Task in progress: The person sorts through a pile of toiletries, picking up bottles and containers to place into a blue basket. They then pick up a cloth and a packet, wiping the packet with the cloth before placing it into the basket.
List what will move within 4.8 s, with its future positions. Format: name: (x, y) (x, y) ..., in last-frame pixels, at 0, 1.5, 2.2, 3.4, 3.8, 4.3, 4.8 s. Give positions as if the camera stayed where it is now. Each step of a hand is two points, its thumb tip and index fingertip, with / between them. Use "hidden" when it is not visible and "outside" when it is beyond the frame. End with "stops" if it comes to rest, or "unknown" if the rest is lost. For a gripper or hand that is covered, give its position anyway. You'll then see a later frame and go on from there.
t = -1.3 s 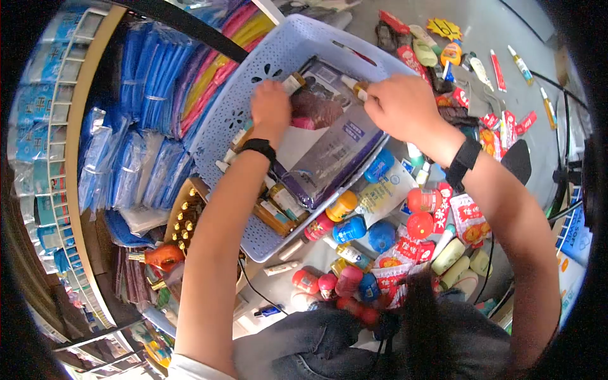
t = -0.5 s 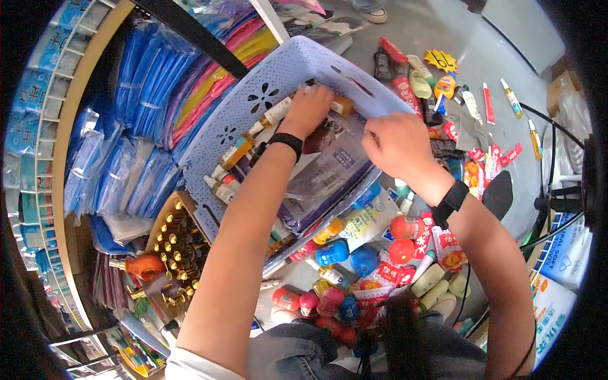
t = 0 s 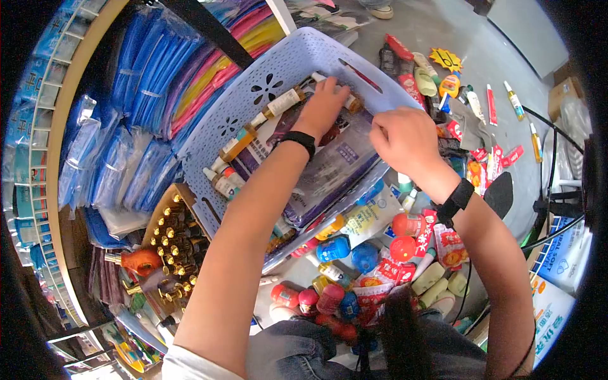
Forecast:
blue plastic basket: (295, 147) (283, 160) stops
amber spray bottle with white and teal label: (344, 97) (248, 161) (245, 188) (263, 231) stops
left hand: (339, 101)/(345, 93) (242, 162)/(246, 144) (236, 173)/(247, 171) (248, 219)/(254, 216) (253, 226)/(249, 217) (259, 231)/(258, 212) (265, 221)/(269, 210)

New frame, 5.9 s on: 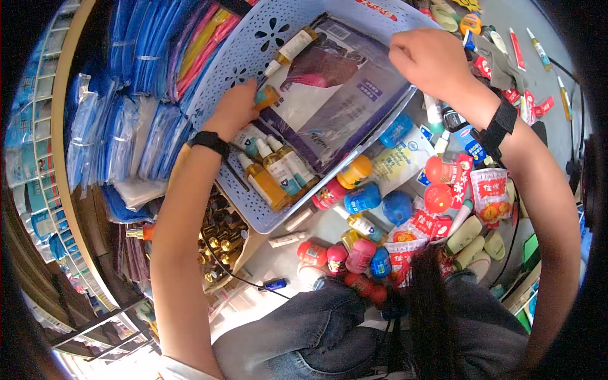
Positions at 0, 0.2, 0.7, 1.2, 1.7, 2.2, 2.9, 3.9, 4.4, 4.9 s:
blue plastic basket: (302, 100) (302, 99) (303, 101) (304, 101) (303, 101) (304, 95) (301, 100) (303, 111) (305, 117) (305, 118)
amber spray bottle with teal label: (263, 98) (254, 106) (246, 149) (248, 135) (270, 130) (265, 128) stops
amber spray bottle with white label: (295, 46) (295, 46) (295, 46) (295, 46) (295, 46) (295, 46) (281, 76) (270, 121) (255, 118) (255, 118)
left hand: (253, 109)/(252, 91) (241, 118)/(248, 94) (230, 151)/(249, 132) (241, 125)/(250, 114) (255, 128)/(274, 117) (250, 85)/(262, 64) (253, 81)/(265, 65) (236, 140)/(260, 114) (296, 276)/(299, 264) (313, 267)/(320, 249)

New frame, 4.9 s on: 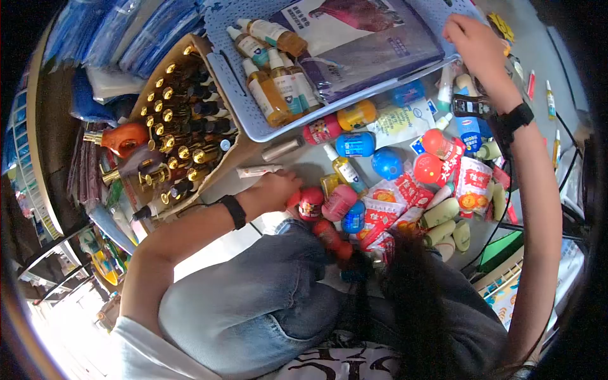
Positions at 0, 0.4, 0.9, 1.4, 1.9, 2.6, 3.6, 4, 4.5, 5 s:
blue plastic basket: (328, 47) (324, 49) (342, 24) stops
small red jar: (293, 199) (308, 195) (292, 181) hidden hidden (292, 185) stops
red and white packet: (473, 186) (473, 186) (473, 186) (474, 186) (475, 189) (465, 189) (460, 202) (466, 189) (458, 165) (439, 138)
left hand: (284, 206)/(295, 188) (303, 213)/(305, 186) (287, 194)/(293, 171) (343, 194)/(346, 185) (447, 201)/(454, 193) (473, 193)/(478, 183) (464, 186)/(471, 181) (476, 162)/(476, 157) (467, 144)/(466, 142) (449, 107)/(463, 124)
right hand: (449, 26)/(449, 30) (452, 25)/(454, 31) (509, 143)/(508, 129) (481, 186)/(496, 168) (487, 201)/(491, 189) (471, 208)/(482, 184) (467, 220)/(475, 213) (480, 207)/(483, 206) (478, 187)/(469, 176) (519, 87)/(531, 78)

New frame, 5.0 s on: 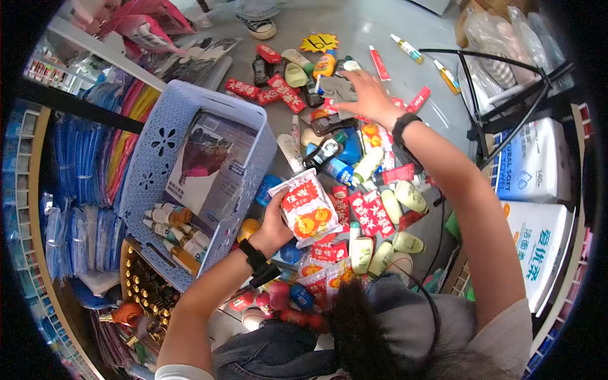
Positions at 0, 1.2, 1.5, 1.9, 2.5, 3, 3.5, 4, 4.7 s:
red and white packet: (307, 207) (311, 193) (329, 180) (314, 157) (149, 205) (103, 263) (211, 137) (214, 136) (211, 131)
grey cloth: (341, 89) (379, 187) (359, 175) (334, 159) (330, 205) (347, 166) (369, 193) (370, 186) (393, 139)
left hand: (287, 188)/(311, 185) (275, 167)/(311, 163) (308, 153)/(278, 138) (326, 164)/(298, 135) (156, 182)/(174, 171) (83, 251)/(100, 239) (199, 130)/(185, 133) (230, 139)/(207, 119) (220, 147)/(200, 126)
right hand: (340, 99)/(346, 75) (378, 177)/(360, 169) (345, 148)/(321, 151) (337, 143)/(311, 146) (346, 176)/(308, 180) (360, 144)/(339, 144) (380, 170)/(355, 174) (379, 165)/(354, 169) (383, 140)/(394, 133)

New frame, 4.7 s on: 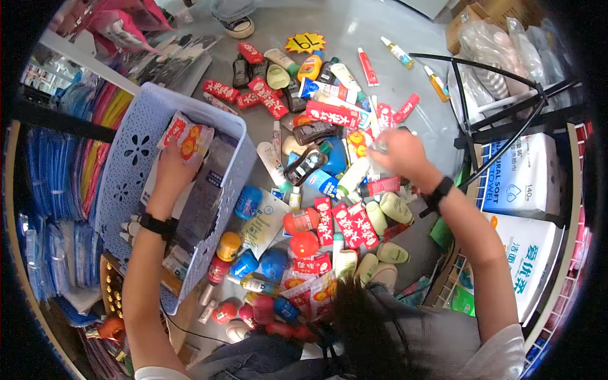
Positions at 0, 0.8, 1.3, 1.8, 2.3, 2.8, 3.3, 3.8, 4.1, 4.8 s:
red and white packet: (360, 143) (355, 143) (306, 186) (287, 210) (274, 204) (298, 206) (453, 109) (394, 145) (363, 177) (352, 167)
grey cloth: (381, 150) (379, 145) (329, 205) (335, 182) (316, 200) (341, 200) (454, 92) (431, 151) (407, 177) (397, 173)
left hand: (196, 157)/(175, 134) (260, 203)/(245, 158) (108, 193)/(112, 171) (89, 173)/(93, 155) (261, 207)/(276, 208) (270, 197)/(294, 199) (279, 217)/(284, 214) (316, 207)/(312, 192) (333, 174)/(322, 151) (323, 179)/(328, 171)
right hand: (372, 152)/(383, 144) (379, 150)/(362, 130) (337, 194)/(317, 193) (315, 228)/(305, 229) (318, 202)/(290, 172) (316, 176)/(315, 167) (443, 91)/(450, 80) (414, 132)/(416, 119) (381, 166)/(382, 151) (376, 148)/(376, 138)

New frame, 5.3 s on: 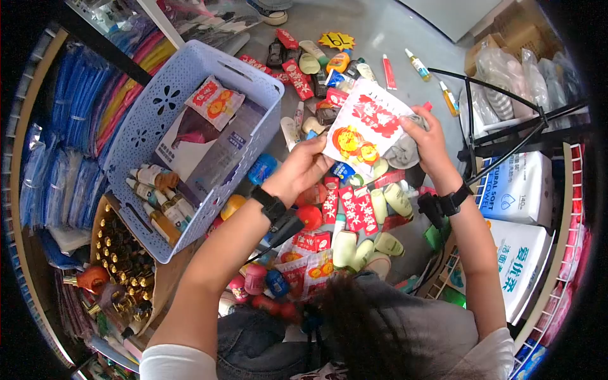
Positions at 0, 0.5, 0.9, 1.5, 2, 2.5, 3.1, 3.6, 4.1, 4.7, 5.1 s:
red and white packet: (367, 127) (335, 152) (326, 147) (322, 143) (322, 146) (324, 147) (323, 150) (323, 152) (328, 151) (317, 140) (280, 83)
grey cloth: (406, 148) (383, 161) (387, 136) (387, 144) (386, 146) (385, 147) (381, 149) (378, 148) (338, 122) (334, 191) (369, 189)
left hand: (323, 134)/(336, 130) (287, 127)/(342, 129) (298, 128)/(338, 130) (297, 126)/(333, 126) (298, 128)/(333, 129) (300, 130)/(335, 131) (298, 128)/(333, 131) (298, 132)/(333, 134) (307, 133)/(338, 137) (299, 119)/(329, 123) (266, 48)/(277, 45)
right hand: (401, 120)/(399, 113) (369, 123)/(362, 116) (380, 102)/(376, 105) (381, 108)/(375, 112) (380, 111)/(373, 115) (379, 111)/(371, 113) (373, 115)/(367, 117) (368, 113)/(362, 116) (337, 122)/(343, 106) (342, 201)/(329, 189) (373, 191)/(367, 176)

